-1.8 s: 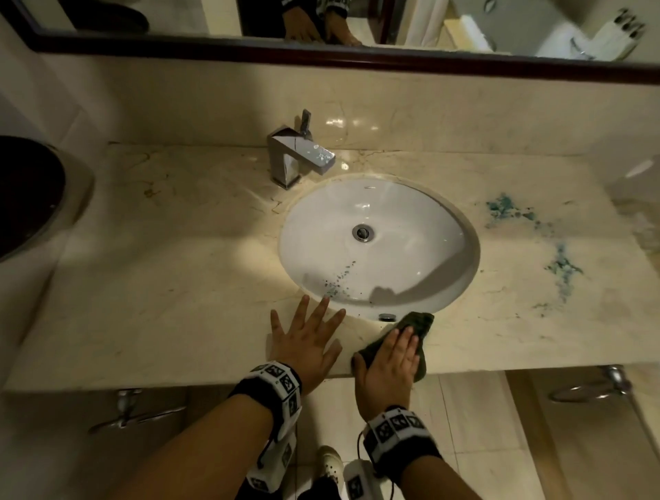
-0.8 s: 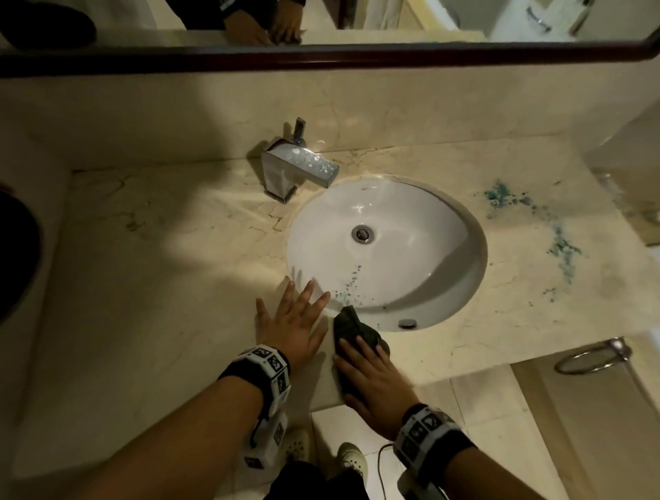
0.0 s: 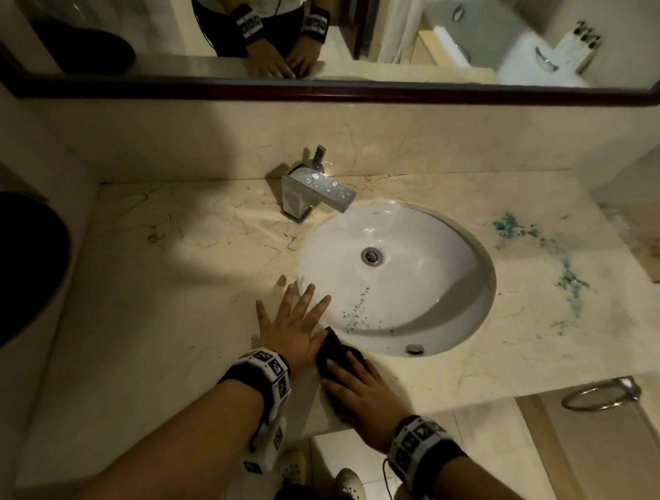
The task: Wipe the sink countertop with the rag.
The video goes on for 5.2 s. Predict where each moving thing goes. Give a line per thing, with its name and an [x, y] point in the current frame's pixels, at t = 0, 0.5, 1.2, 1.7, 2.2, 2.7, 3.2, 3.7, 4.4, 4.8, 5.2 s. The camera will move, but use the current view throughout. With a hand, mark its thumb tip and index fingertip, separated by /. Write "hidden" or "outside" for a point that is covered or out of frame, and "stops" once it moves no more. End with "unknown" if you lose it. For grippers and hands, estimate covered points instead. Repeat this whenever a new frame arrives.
dark green rag: [338, 363] [490, 323] [637, 339] outside [625, 307] outside [583, 310] [640, 317] [568, 330] [594, 327] [539, 327]
left hand: [327, 328]/[328, 294] [402, 338]/[400, 303] [553, 347]/[530, 311] [537, 336]/[504, 306] [520, 336]/[499, 306] [540, 334]/[509, 304] [536, 334]/[506, 305] [510, 338]/[481, 307] [485, 341]/[458, 307] [467, 347]/[445, 313] [444, 348]/[423, 313]
right hand: [341, 421]/[326, 387] [492, 330]/[490, 309] [624, 354]/[628, 325] outside [606, 319]/[612, 299] outside [585, 335]/[567, 312] [631, 337]/[637, 313] [590, 335]/[573, 317] [567, 345]/[577, 320] [516, 335]/[534, 319]

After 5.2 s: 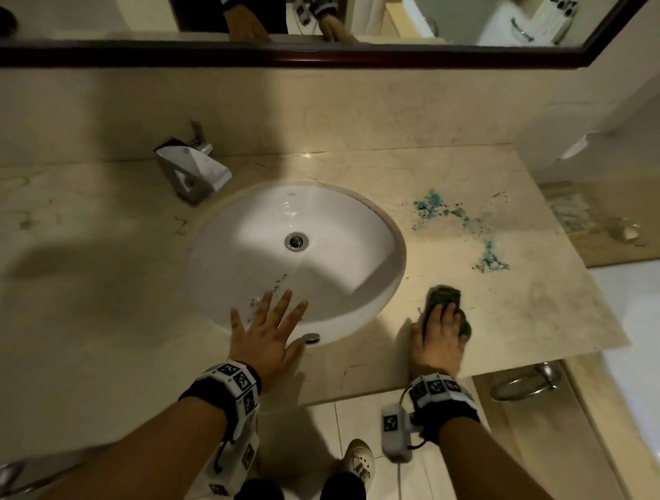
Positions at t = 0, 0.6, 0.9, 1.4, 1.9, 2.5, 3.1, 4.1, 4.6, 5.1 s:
dark green rag: [443, 312] [277, 310] [372, 299] [286, 319] [296, 332] [403, 256] [554, 257] [580, 230] [514, 240] [495, 266]
left hand: [306, 336]/[304, 299] [229, 325]/[235, 289] [219, 320]/[226, 282] [210, 320]/[219, 282] [237, 320]/[243, 282] [316, 298]/[313, 262] [435, 285]/[409, 248] [428, 299]/[399, 243] [427, 299]/[400, 243] [428, 297]/[408, 248]
right hand: [418, 321]/[442, 304] [295, 309]/[287, 297] [381, 312]/[381, 292] [284, 328]/[290, 310] [298, 364]/[293, 336] [417, 275]/[403, 255] [547, 260]/[556, 245] [584, 233]/[582, 216] [494, 257]/[502, 234] [506, 268]/[488, 250]

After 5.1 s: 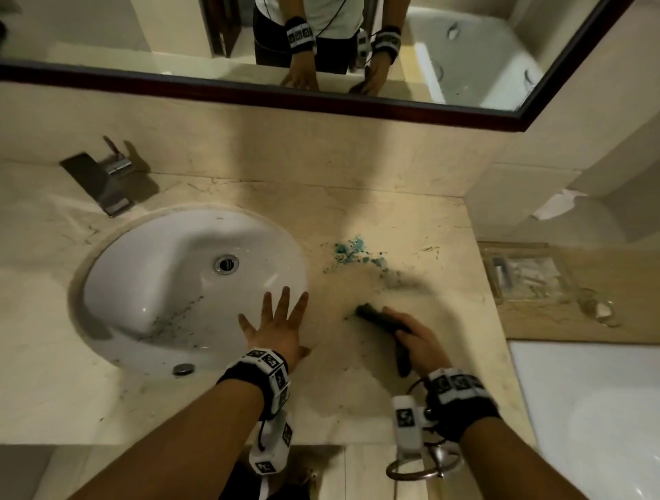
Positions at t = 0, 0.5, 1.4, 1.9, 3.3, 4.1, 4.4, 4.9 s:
dark green rag: [388, 327] [411, 321] [414, 356] [289, 330] [250, 304] [469, 280] [395, 277] [491, 258]
left hand: [312, 348]/[303, 293] [289, 355]/[281, 300] [272, 319]/[271, 284] [247, 306]/[249, 273] [225, 278]/[226, 245] [331, 316]/[307, 274] [333, 319]/[307, 264] [331, 320]/[304, 261]
right hand: [398, 332]/[385, 308] [387, 332]/[407, 309] [401, 375]/[411, 347] [264, 357]/[284, 323] [257, 313]/[248, 291] [449, 294]/[466, 272] [391, 293]/[386, 269] [493, 254]/[487, 238]

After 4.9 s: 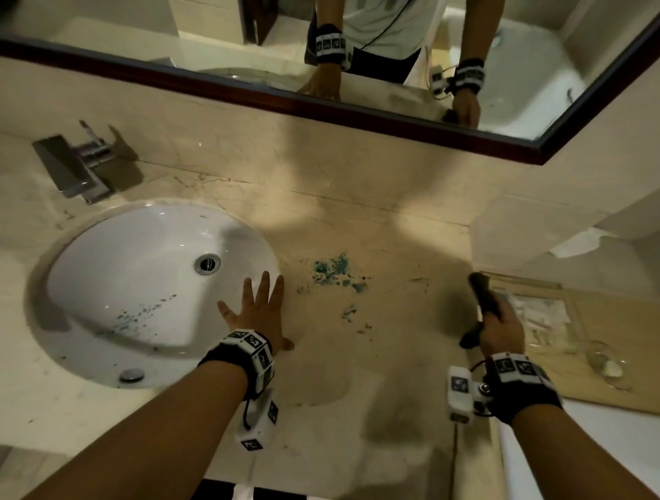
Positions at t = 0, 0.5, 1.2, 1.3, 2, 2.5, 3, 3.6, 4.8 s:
dark green rag: [483, 304] [450, 288] [460, 251] [456, 249] [391, 323] [424, 264] [365, 314] [409, 271] [359, 326]
left hand: [296, 346]/[277, 277] [294, 347]/[291, 270] [292, 348]/[302, 262] [291, 348]/[301, 262] [292, 349]/[307, 264] [290, 348]/[309, 265] [292, 349]/[302, 265] [293, 344]/[295, 267] [279, 335]/[284, 280]
right hand: [485, 300]/[481, 281] [431, 302]/[443, 274] [463, 257]/[463, 235] [448, 259]/[456, 237] [415, 330]/[386, 328] [425, 280]/[417, 254] [373, 324]/[353, 309] [404, 295]/[401, 257] [343, 348]/[354, 312]

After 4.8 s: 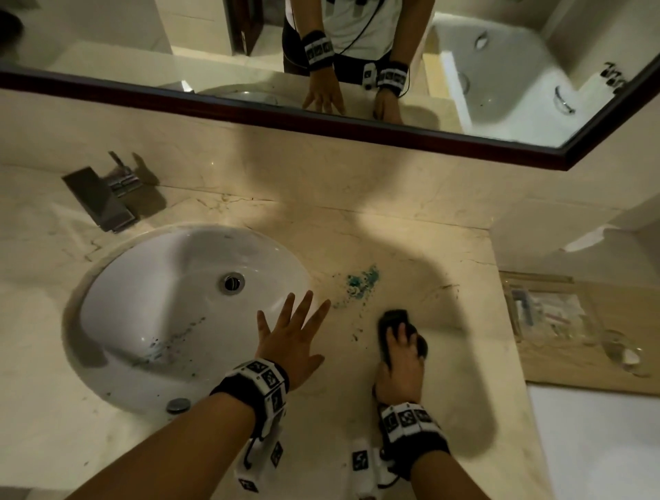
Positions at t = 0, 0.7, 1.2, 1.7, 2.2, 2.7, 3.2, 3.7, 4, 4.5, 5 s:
dark green rag: [398, 337] [432, 300] [335, 286] [379, 322] [334, 348] [320, 332] [313, 307] [297, 323] [416, 308] [347, 298] [464, 245]
left hand: [325, 353]/[326, 299] [307, 336]/[308, 288] [295, 333]/[295, 287] [291, 336]/[292, 289] [270, 354]/[277, 306] [235, 346]/[239, 298] [225, 343]/[229, 296] [254, 324]/[260, 280] [306, 321]/[308, 275] [333, 304]/[331, 262] [331, 268]/[327, 231]
right hand: [385, 360]/[392, 324] [433, 318]/[436, 280] [339, 304]/[325, 275] [390, 336]/[376, 301] [319, 377]/[333, 338] [326, 358]/[330, 314] [298, 327]/[312, 299] [311, 332]/[298, 303] [427, 325]/[434, 297] [354, 308]/[336, 289] [454, 261]/[460, 232]

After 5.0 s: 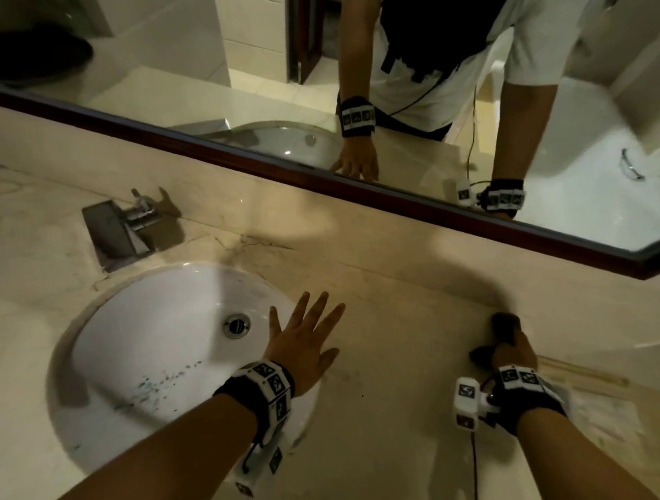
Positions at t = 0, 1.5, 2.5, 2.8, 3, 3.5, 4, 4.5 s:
dark green rag: [500, 335] [233, 476] [184, 445] outside [213, 492] [248, 375] outside outside
left hand: [339, 346]/[341, 303] [260, 386]/[265, 334] [160, 368]/[175, 316] [161, 393]/[176, 343] [159, 398]/[179, 348] [149, 327]/[159, 273] [168, 371]/[188, 320] [159, 398]/[181, 346]
right hand: [485, 352]/[497, 319] [240, 461]/[217, 453] [192, 453]/[193, 421] outside outside [259, 373]/[261, 346] outside outside

